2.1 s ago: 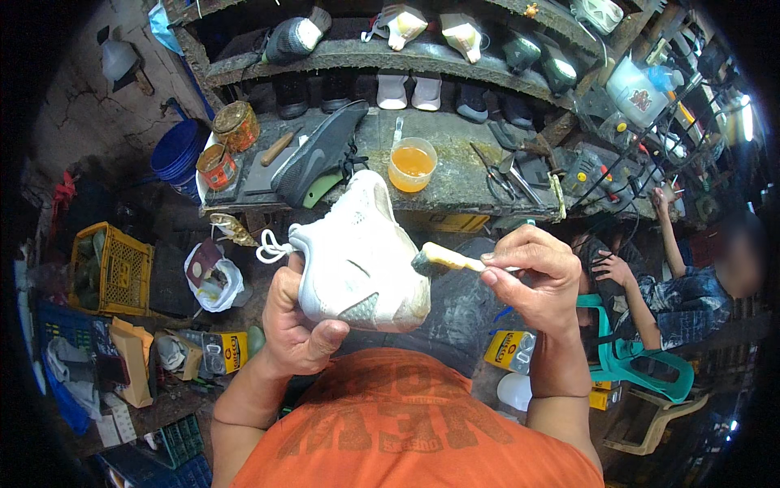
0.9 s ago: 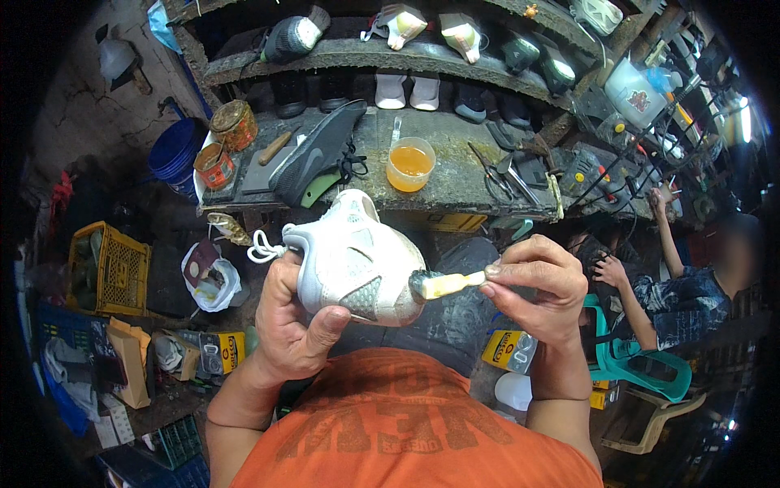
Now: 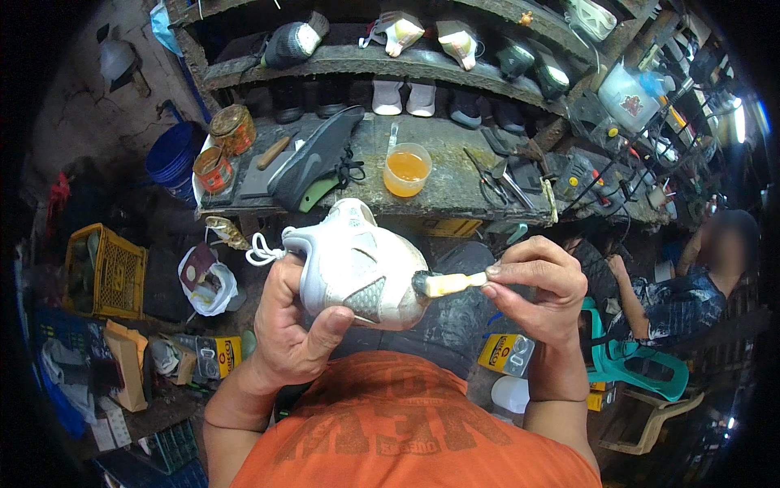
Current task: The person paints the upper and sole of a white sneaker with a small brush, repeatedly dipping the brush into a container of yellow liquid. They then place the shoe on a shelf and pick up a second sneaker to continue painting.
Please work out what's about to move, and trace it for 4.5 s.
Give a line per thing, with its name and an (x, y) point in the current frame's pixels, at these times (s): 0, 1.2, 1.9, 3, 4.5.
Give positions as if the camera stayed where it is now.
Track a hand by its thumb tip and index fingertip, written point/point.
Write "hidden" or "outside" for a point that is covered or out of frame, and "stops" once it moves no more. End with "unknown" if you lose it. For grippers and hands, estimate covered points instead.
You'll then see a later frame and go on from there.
white sneaker: (358, 268) (364, 275) (371, 277) (363, 260) (277, 242)
small yellowish toothbrush: (467, 281) (464, 281) (458, 280) (443, 257) (425, 179)
left hand: (346, 320)/(325, 288) (351, 296)/(332, 276) (348, 267)/(340, 260) (305, 222)/(325, 218) (228, 214)/(241, 220)
right hand: (484, 289)/(490, 273) (482, 287)/(487, 271) (478, 287)/(483, 272) (450, 276)/(455, 261) (439, 181)/(441, 182)

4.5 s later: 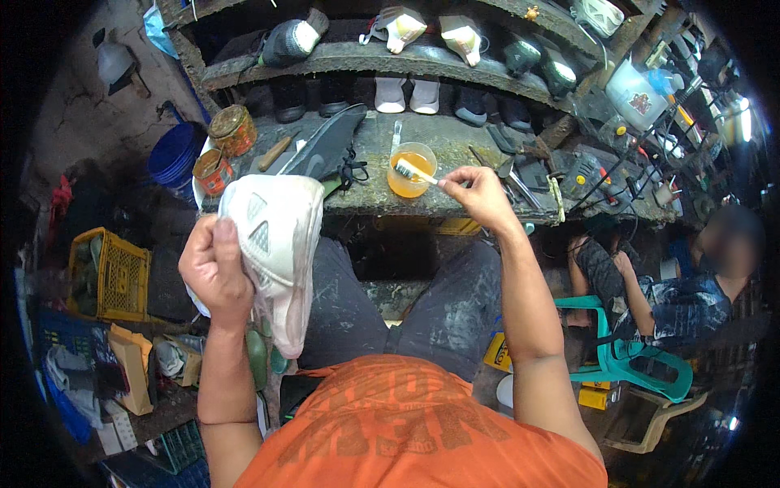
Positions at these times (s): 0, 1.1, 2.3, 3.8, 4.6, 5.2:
white sneaker: (278, 250) (332, 250) (339, 261) (350, 262) (349, 266) (348, 259)
small yellowish toothbrush: (430, 179) (439, 232) (446, 244) (464, 241) (444, 259) (432, 273)
left hand: (226, 223)/(240, 228) (290, 192)/(298, 210) (301, 212)/(305, 226) (317, 209)/(321, 226) (323, 194)/(328, 216) (321, 177)/(334, 197)
right hand: (445, 181)/(446, 182) (455, 243)/(455, 226) (463, 253)/(467, 239) (477, 251)/(481, 235) (465, 265)/(465, 252) (450, 272)/(452, 256)

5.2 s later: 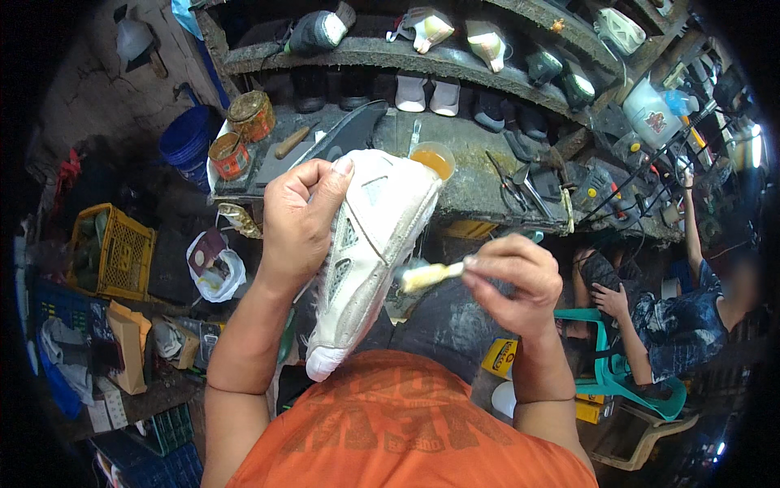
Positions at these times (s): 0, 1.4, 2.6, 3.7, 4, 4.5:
white sneaker: (367, 250) (345, 267) (336, 228) (371, 237) stops
small yellowish toothbrush: (448, 271) (419, 193) (448, 183) (446, 203) (452, 187) (445, 205)
left hand: (346, 166)/(357, 187) (322, 185)/(349, 187) (289, 171)/(299, 159) (355, 176)/(353, 154) (358, 183)/(349, 154) (360, 184)/(347, 156)
right hand: (465, 270)/(469, 254) (439, 197)/(443, 190) (468, 186)/(469, 183) (457, 216)/(454, 204) (467, 202)/(467, 188) (463, 216)/(464, 204)

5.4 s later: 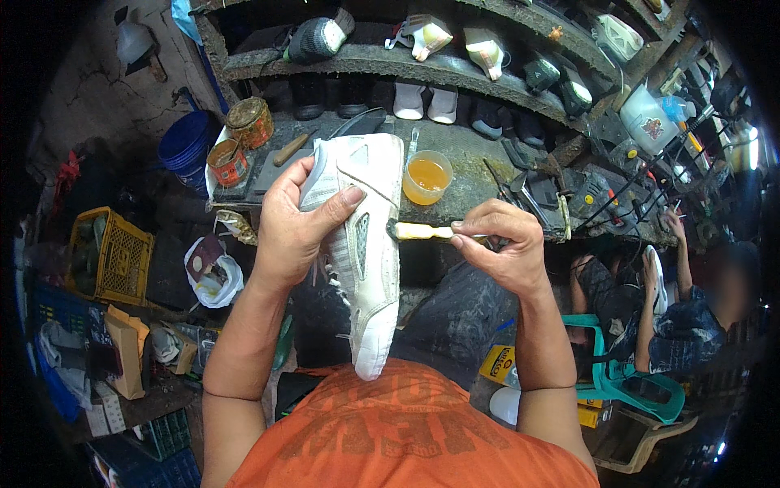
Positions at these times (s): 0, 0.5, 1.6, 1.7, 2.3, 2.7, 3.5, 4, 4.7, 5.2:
white sneaker: (367, 244) (364, 245) (369, 250) (372, 252) (374, 252) (376, 252) (382, 248) (384, 243) (392, 245) (387, 224)
small yellowish toothbrush: (439, 232) (435, 241) (447, 272) (464, 252) (446, 255) (447, 263) (453, 256) (455, 261) (447, 292) (468, 264)
left hand: (356, 191)/(342, 161) (357, 189)/(343, 161) (362, 181)/(355, 156) (366, 184)/(358, 158) (384, 182)/(371, 159) (386, 179)/(375, 159) (382, 167)/(377, 160) (375, 158)/(374, 152) (384, 158)/(380, 148) (373, 145)/(366, 131)
right hand: (457, 241)/(457, 229) (455, 249)/(454, 236) (449, 270)/(448, 251) (471, 257)/(470, 238) (469, 259)/(468, 245) (468, 264)/(467, 251) (472, 258)/(476, 242) (471, 265)/(474, 249) (450, 287)/(459, 268) (479, 271)/(486, 257)

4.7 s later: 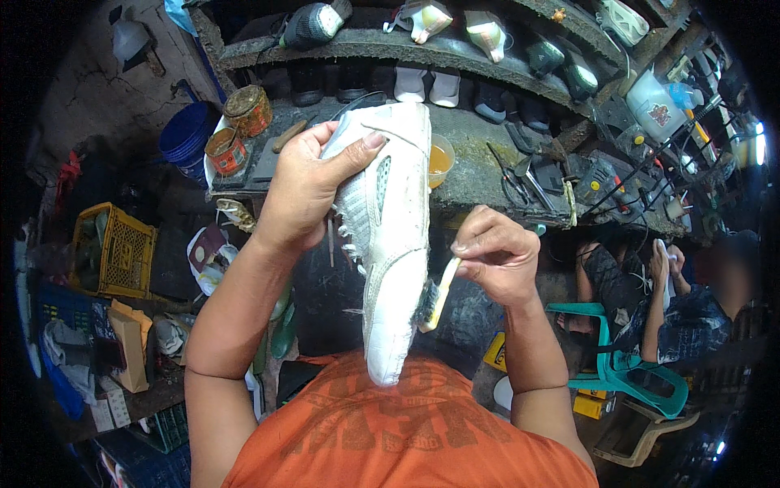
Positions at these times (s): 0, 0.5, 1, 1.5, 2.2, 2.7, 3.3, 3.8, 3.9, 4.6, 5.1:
white sneaker: (389, 229) (384, 208) (379, 195) (378, 193) (377, 199) (382, 202) (381, 207) (385, 228) (386, 226) (286, 183) (322, 187)
small yellowish toothbrush: (447, 278) (469, 249) (467, 245) (463, 249) (461, 255) (464, 263) (453, 310) (469, 245) (443, 244) (446, 159) (450, 179)
left hand: (379, 140)/(376, 130) (367, 126)/(361, 113) (362, 118)/(353, 107) (362, 117)/(354, 106) (364, 120)/(355, 112) (369, 120)/(364, 115) (360, 124)/(364, 122) (353, 134)/(372, 137) (348, 133)/(370, 137) (227, 198)/(211, 163) (288, 164)/(273, 127)
right hand: (450, 273)/(459, 254) (480, 257)/(487, 242) (480, 254)/(488, 239) (480, 254)/(488, 241) (481, 259)/(485, 244) (482, 266)/(489, 249) (475, 295)/(480, 281) (465, 264)/(467, 250) (464, 256)/(464, 241) (467, 163)/(468, 163) (468, 182)/(471, 182)

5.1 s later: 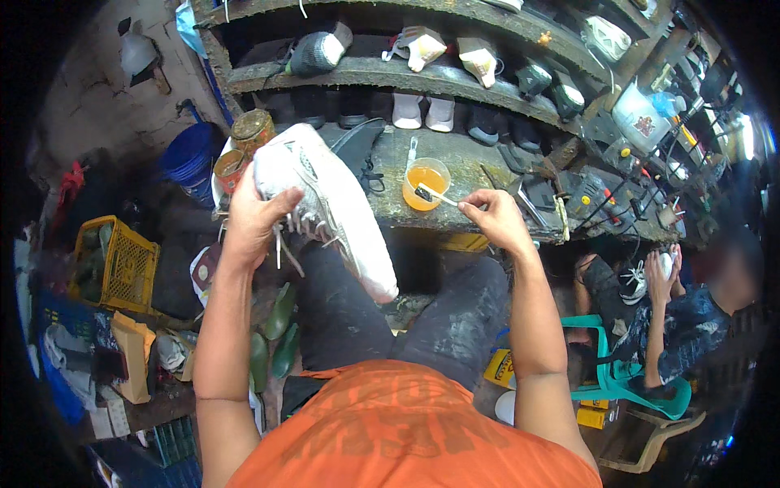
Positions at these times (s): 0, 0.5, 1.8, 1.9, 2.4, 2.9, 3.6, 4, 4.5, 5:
white sneaker: (329, 207) (383, 216) (397, 228) (397, 228) (395, 233) (393, 237) (300, 217) (299, 258) (341, 267) (342, 269)
small yellowish toothbrush: (446, 200) (480, 235) (483, 280) (484, 281) (481, 292) (492, 299) (444, 181) (449, 190) (404, 217) (419, 207)
left hand: (299, 186)/(283, 151) (365, 178)/(357, 154) (384, 187)/(368, 153) (383, 185)/(368, 154) (381, 189)/(369, 165) (378, 191)/(374, 172) (229, 171)/(284, 141) (263, 232)/(308, 212) (324, 208)/(365, 206) (328, 202)/(363, 197)
right hand: (464, 203)/(466, 202) (494, 252)/(492, 242) (498, 286)/(502, 267) (498, 288)/(502, 269) (496, 295)/(501, 276) (493, 308)/(497, 289) (463, 183)/(461, 180) (470, 195)/(472, 192) (434, 230)/(432, 220) (422, 241)/(420, 237)

